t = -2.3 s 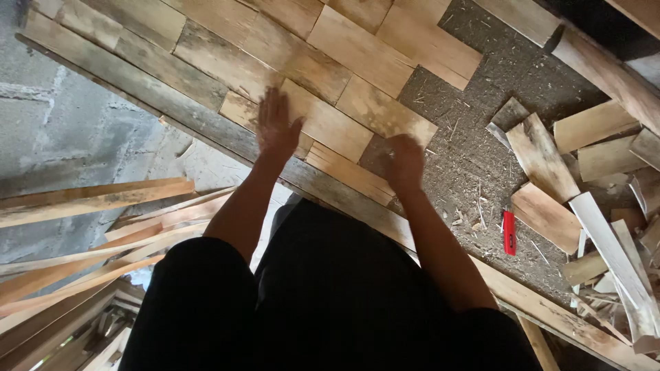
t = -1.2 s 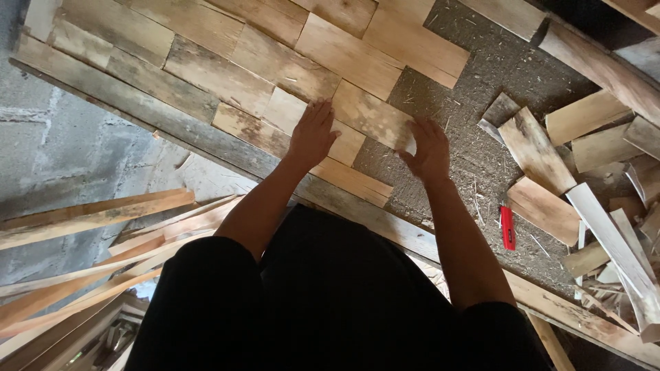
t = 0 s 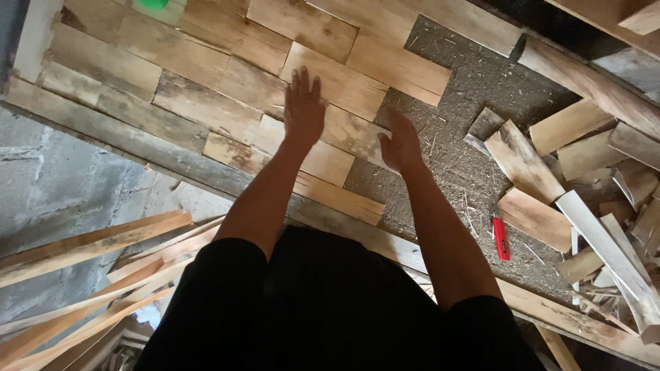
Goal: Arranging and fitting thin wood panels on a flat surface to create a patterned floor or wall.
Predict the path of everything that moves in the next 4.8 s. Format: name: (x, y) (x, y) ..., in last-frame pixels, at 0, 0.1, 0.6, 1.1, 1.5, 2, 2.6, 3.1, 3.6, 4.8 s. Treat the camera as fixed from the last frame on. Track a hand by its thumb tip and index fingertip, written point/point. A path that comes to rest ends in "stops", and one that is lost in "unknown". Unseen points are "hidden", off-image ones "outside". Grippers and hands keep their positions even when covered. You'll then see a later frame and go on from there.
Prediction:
left hand: (326, 101)/(316, 74) (323, 98)/(315, 70) (324, 99)/(319, 75) (320, 100)/(318, 74) (321, 96)/(318, 72) (359, 89)/(356, 62) (369, 67)/(376, 43) (370, 65)/(373, 42) (374, 71)/(371, 42) (336, 58)/(340, 37)
right hand: (380, 135)/(387, 108) (379, 131)/(384, 105) (378, 132)/(381, 104) (377, 131)/(380, 105) (386, 125)/(392, 101) (421, 114)/(447, 74) (421, 113)/(440, 70) (426, 104)/(440, 68) (428, 102)/(440, 69) (426, 105)/(445, 67)

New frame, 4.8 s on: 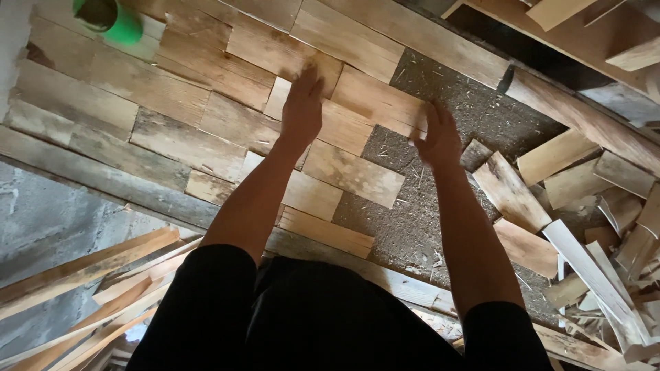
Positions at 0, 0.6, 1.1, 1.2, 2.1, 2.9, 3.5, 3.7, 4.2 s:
left hand: (318, 94)/(322, 74) (291, 165)/(285, 142) (270, 213)/(263, 192) (271, 218)/(265, 200) (282, 251)/(288, 230) stops
right hand: (410, 138)/(428, 102) (410, 143)/(429, 107) (383, 200)/(392, 179) (375, 216)/(380, 197) (347, 262)/(365, 243) (347, 258)/(356, 243) stops

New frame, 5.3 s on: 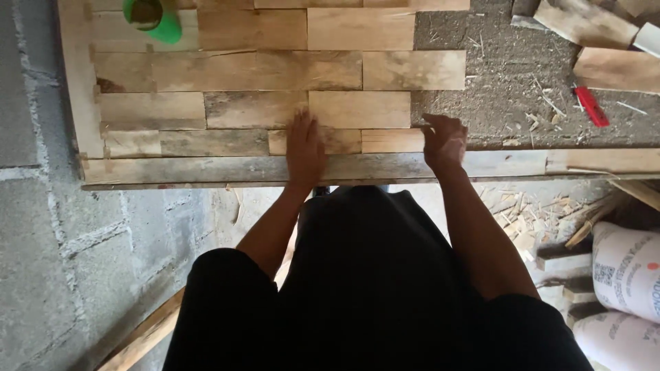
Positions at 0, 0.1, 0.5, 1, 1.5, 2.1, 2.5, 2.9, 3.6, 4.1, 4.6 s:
left hand: (319, 140)/(314, 117) (317, 138)/(314, 116) (319, 140)/(316, 118) (319, 141)/(316, 118) (319, 141)/(316, 119) (318, 139)/(315, 118) (327, 137)/(321, 114) (362, 118)/(361, 93) (359, 98)/(366, 75) stops
right hand: (423, 128)/(423, 117) (415, 123)/(417, 114) (409, 123)/(413, 116) (413, 124)/(409, 121) (414, 125)/(410, 118) (417, 125)/(415, 125) (424, 122)/(424, 110) (441, 113)/(450, 97) (448, 96)/(460, 78) (447, 96)/(459, 82) (451, 94)/(462, 75)

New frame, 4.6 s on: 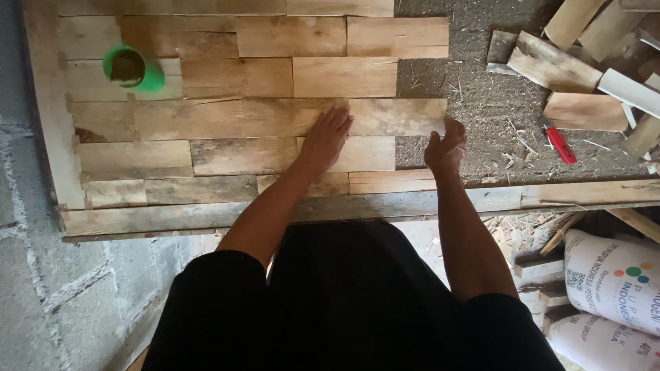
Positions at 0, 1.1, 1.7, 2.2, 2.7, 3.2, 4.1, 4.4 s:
left hand: (345, 138)/(351, 117) (309, 107)/(300, 80) (308, 106)/(300, 81) (327, 100)/(326, 73) (325, 96)/(332, 71) (329, 93)/(331, 73) (354, 76)/(346, 47) (355, 73)/(346, 44)
right hand: (435, 134)/(445, 117) (393, 107)/(396, 81) (393, 107)/(397, 81) (382, 97)/(386, 65) (376, 89)/(379, 63) (396, 78)/(403, 56) (416, 67)/(431, 43) (417, 68)/(431, 42)

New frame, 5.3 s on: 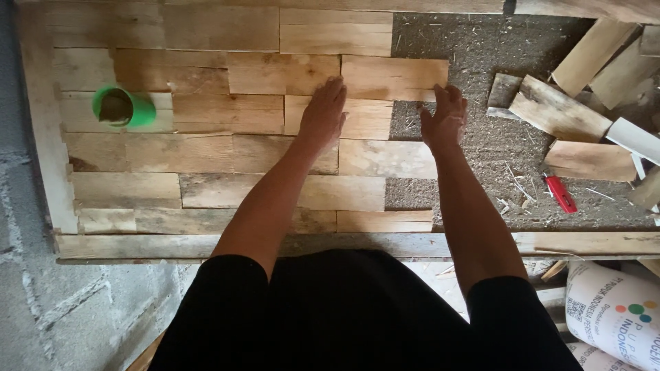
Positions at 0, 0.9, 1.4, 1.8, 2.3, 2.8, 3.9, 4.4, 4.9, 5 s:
left hand: (348, 114)/(344, 84) (296, 222)/(296, 201) (318, 251)/(329, 237) (328, 256)/(335, 234) (333, 251)/(340, 228) (329, 254)/(338, 230) (330, 255)/(339, 233) (332, 256)/(340, 236) (337, 258)/(342, 232) (338, 257)/(342, 233)
right hand: (418, 109)/(435, 86) (458, 227)/(483, 220) (393, 244)/(409, 230) (400, 241)/(422, 225) (406, 241)/(421, 221) (401, 241)/(418, 223) (405, 242)/(423, 223) (412, 256)/(439, 243) (444, 283)/(473, 274) (451, 278)/(479, 269)

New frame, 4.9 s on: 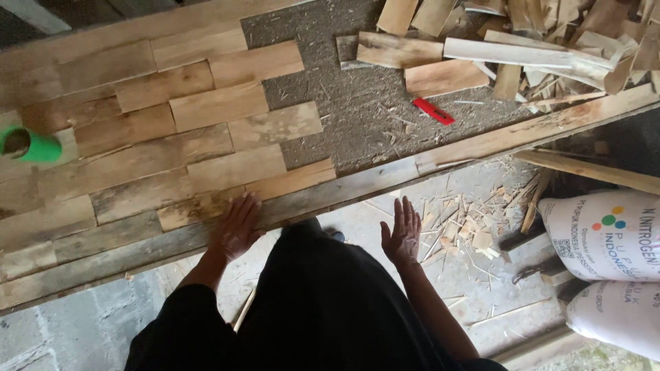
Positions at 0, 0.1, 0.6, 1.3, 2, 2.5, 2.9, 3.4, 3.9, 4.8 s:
left hand: (265, 231)/(258, 201) (266, 231)/(259, 202) (269, 241)/(255, 206) (289, 146)/(270, 116) (311, 34)/(298, 8) (308, 37)/(296, 9) (309, 36)/(295, 8) (311, 39)/(295, 9) (344, 125)/(331, 98) (376, 170)/(359, 151)
right hand: (382, 224)/(399, 200) (386, 216)/(402, 192) (384, 152)/(390, 131) (366, 54)/(364, 49) (362, 11)/(358, 14) (360, 15)/(358, 13) (356, 15)/(352, 16) (355, 17)/(352, 20) (371, 58)/(371, 56) (407, 52)/(413, 38)

